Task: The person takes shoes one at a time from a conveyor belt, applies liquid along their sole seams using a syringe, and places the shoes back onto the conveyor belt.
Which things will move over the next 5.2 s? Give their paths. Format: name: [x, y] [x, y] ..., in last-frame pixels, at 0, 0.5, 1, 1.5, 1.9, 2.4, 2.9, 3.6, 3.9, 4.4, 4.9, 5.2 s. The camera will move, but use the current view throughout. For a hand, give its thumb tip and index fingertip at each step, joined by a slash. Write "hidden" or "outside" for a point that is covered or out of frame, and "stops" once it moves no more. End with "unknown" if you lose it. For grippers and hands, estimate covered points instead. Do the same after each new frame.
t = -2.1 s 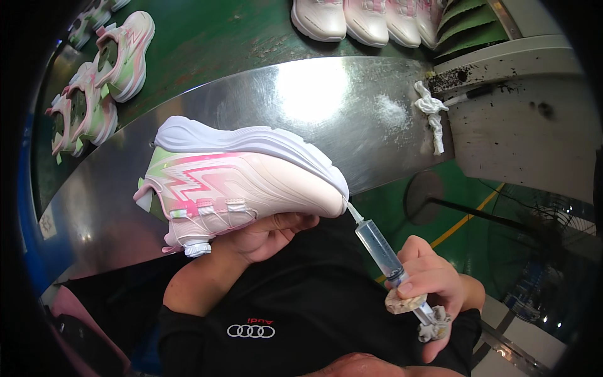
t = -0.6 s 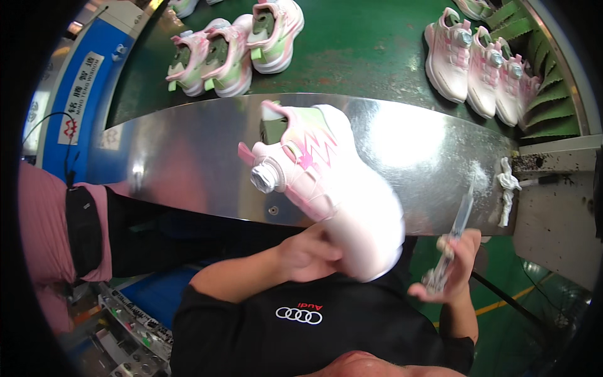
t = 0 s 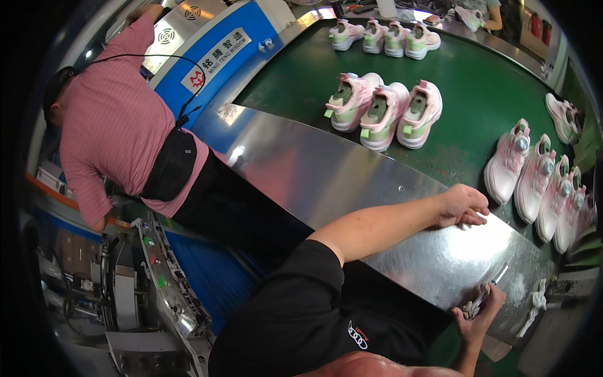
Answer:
clear syringe with padded grips: [485, 292] [485, 291] [484, 293] [490, 297] [503, 302] [498, 316] [483, 283] [460, 259] [461, 259] [466, 261] [459, 270] [450, 283]
pink and white sneaker: [419, 114] [423, 114] [420, 134] [406, 205] [420, 204] [423, 212] [405, 198] [391, 192] [394, 186] [415, 181] [425, 194] [425, 198]
left hand: [483, 203]/[484, 204] [420, 152]/[405, 114] [420, 153]/[413, 112] [390, 225]/[402, 188] [431, 154]/[421, 157] [438, 190]/[445, 160] [407, 227]/[429, 182] [400, 242]/[427, 194] [400, 232]/[425, 185] [398, 202]/[418, 162] [394, 174]/[416, 166] [391, 163]/[415, 160]
right hand: [452, 309]/[490, 285] [451, 310]/[488, 283] [453, 313]/[494, 283] [467, 318]/[498, 285] [483, 323]/[514, 299] [484, 353]/[509, 306] outside/[497, 285] [509, 357]/[480, 262] [503, 358]/[479, 266] [495, 350]/[479, 268] [476, 358]/[466, 271] [464, 365]/[458, 282]

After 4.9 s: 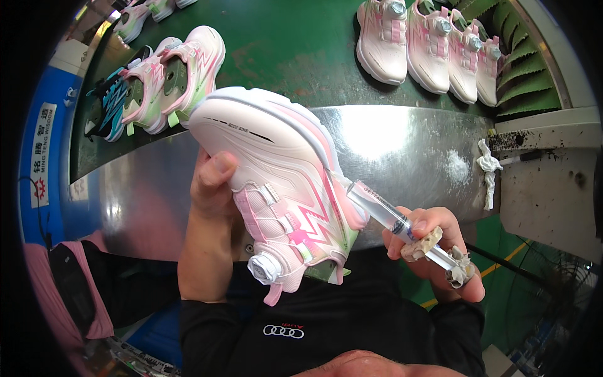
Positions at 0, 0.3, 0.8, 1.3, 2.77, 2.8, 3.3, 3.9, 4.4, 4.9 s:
clear syringe with padded grips: [399, 224] [396, 239] [396, 260] [393, 261] [364, 253] [365, 254] [391, 304] [437, 319] [428, 309] [412, 301]
pink and white sneaker: [281, 187] [279, 181] [273, 179] [268, 183] [269, 219] [271, 221] [293, 226] [326, 219] [338, 210] [337, 193]
left hand: [225, 158]/[253, 116] [213, 145]/[248, 109] [202, 124]/[240, 106] [203, 118]/[240, 102] [237, 290]/[237, 246] [242, 293]/[243, 249] [292, 298]/[308, 254] [368, 264]/[379, 216] [377, 248]/[391, 209] [378, 239]/[402, 222]
right hand: [482, 307]/[413, 228] [471, 313]/[406, 237] [465, 326]/[406, 265] [448, 324]/[402, 267] [396, 335]/[365, 259] [400, 337]/[365, 261] outside/[393, 309] outside/[442, 340] [407, 375]/[422, 330] [388, 344]/[400, 321]

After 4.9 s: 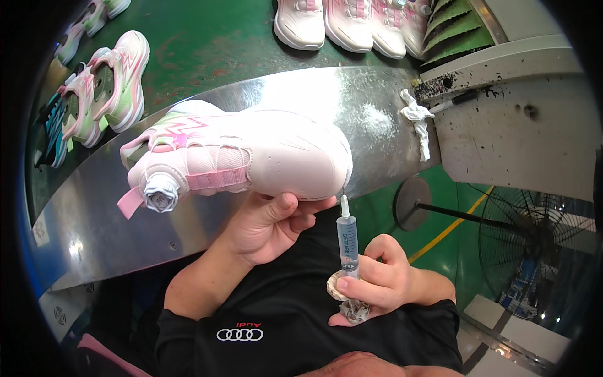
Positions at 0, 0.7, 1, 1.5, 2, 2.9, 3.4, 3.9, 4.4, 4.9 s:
clear syringe with padded grips: [349, 259] [346, 259] [342, 255] [364, 170] [346, 152] [334, 155] [366, 162] [389, 160] [379, 160] [305, 176]
pink and white sneaker: [240, 158] [236, 154] [233, 151] [198, 200] [274, 12] stops
pink and white sneaker: [121, 81] [121, 81] [121, 81] [121, 81] [121, 81] [119, 93] [171, 159] [202, 147] [170, 165] [144, 194]
left hand: [284, 195]/[310, 173] [286, 193]/[309, 174] [282, 188]/[305, 168] [213, 283]/[229, 229] [253, 73]/[258, 70] [89, 115]/[99, 109] [117, 159]/[111, 132] [180, 77]/[178, 75] [155, 161]/[153, 90] [181, 201]/[161, 116]
right hand: [337, 313]/[337, 283] [334, 308]/[335, 278] [331, 308]/[332, 276] [341, 237]/[362, 172] [320, 207]/[345, 149] [307, 207]/[334, 153] [343, 202]/[361, 143] [395, 197]/[393, 147] [499, 252]/[389, 152] [514, 250]/[325, 155]

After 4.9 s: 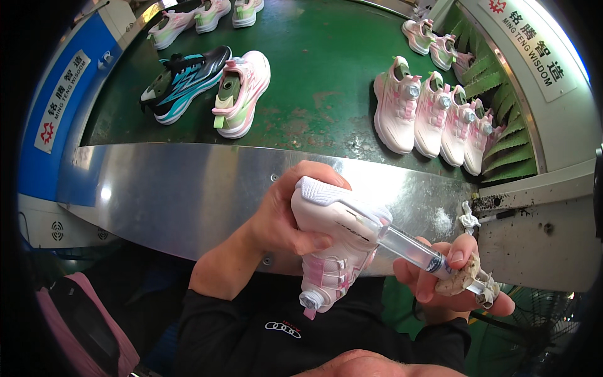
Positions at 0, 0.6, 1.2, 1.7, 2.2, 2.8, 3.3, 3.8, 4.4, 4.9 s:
clear syringe with padded grips: [429, 260] [421, 260] [408, 248] [394, 247] [391, 279] [387, 279] [381, 267] [365, 263] [364, 281] [406, 313]
pink and white sneaker: [337, 240] [330, 234] [328, 212] [316, 202] [307, 204] [296, 210] [286, 218] [258, 231] [304, 240] [334, 241]
left hand: [327, 247]/[335, 180] [319, 238]/[329, 178] [292, 195]/[299, 146] [265, 155]/[295, 141] [262, 137]/[291, 134] [258, 131]/[282, 130] [232, 168]/[252, 168] [189, 236]/[197, 224] [268, 311]/[269, 274] [329, 304]/[346, 273]
right hand: [510, 311]/[455, 256] [496, 323]/[447, 265] [467, 319]/[419, 249] [453, 311]/[402, 247] [442, 331]/[397, 280] [433, 329]/[393, 282] [419, 325]/[387, 269] [392, 329]/[366, 266] [396, 348]/[365, 283] outside/[411, 318]

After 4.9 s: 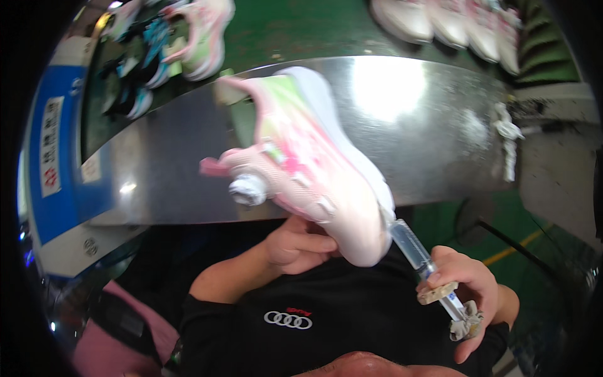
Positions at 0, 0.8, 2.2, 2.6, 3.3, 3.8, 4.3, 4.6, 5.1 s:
clear syringe with padded grips: [426, 269] [452, 272] [471, 242] [445, 155] [442, 153] [438, 153] [472, 175] [467, 192] [490, 174]
pink and white sneaker: [306, 165] [341, 154] [330, 141] [301, 128] outside stops
pink and white sneaker: [201, 38] [201, 38] [201, 38] [201, 38] [213, 24] [210, 77] [272, 117] [273, 115] [273, 129]
left hand: [328, 249]/[351, 204] [382, 189]/[394, 143] [370, 211]/[395, 188] [283, 227]/[287, 162] [203, 62]/[174, 48] [179, 112]/[167, 81] [204, 77]/[209, 66] [241, 51]/[237, 67] [221, 102]/[231, 42]
right hand: [447, 366]/[430, 281] [430, 365]/[446, 295] [412, 294]/[467, 258] [411, 204]/[445, 151] [408, 205]/[442, 149] [404, 202]/[438, 147] [448, 208]/[473, 158] [441, 220]/[465, 171] [519, 304]/[487, 154]

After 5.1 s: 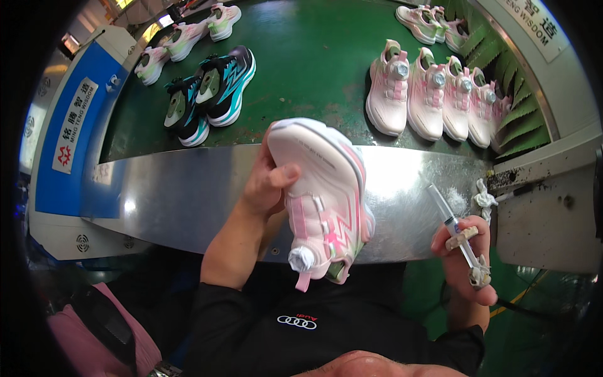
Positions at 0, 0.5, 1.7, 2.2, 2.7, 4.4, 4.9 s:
clear syringe with padded grips: [456, 231] [412, 237] [400, 228] [390, 248] [394, 266] [365, 259] [365, 280]
pink and white sneaker: [322, 198] [330, 226] [311, 201] [307, 192] [308, 194] [269, 235] [284, 237]
left hand: [294, 172]/[299, 127] [311, 227]/[315, 165] [280, 177]/[296, 136] [258, 146]/[287, 131] [255, 133]/[282, 128] [242, 277]/[244, 249] [283, 302]/[291, 266]
right hand: [486, 311]/[456, 219] [510, 303]/[439, 230] [471, 307]/[409, 230] [450, 316]/[398, 247] [444, 329]/[400, 268] [382, 326]/[369, 263] [393, 354]/[368, 285]

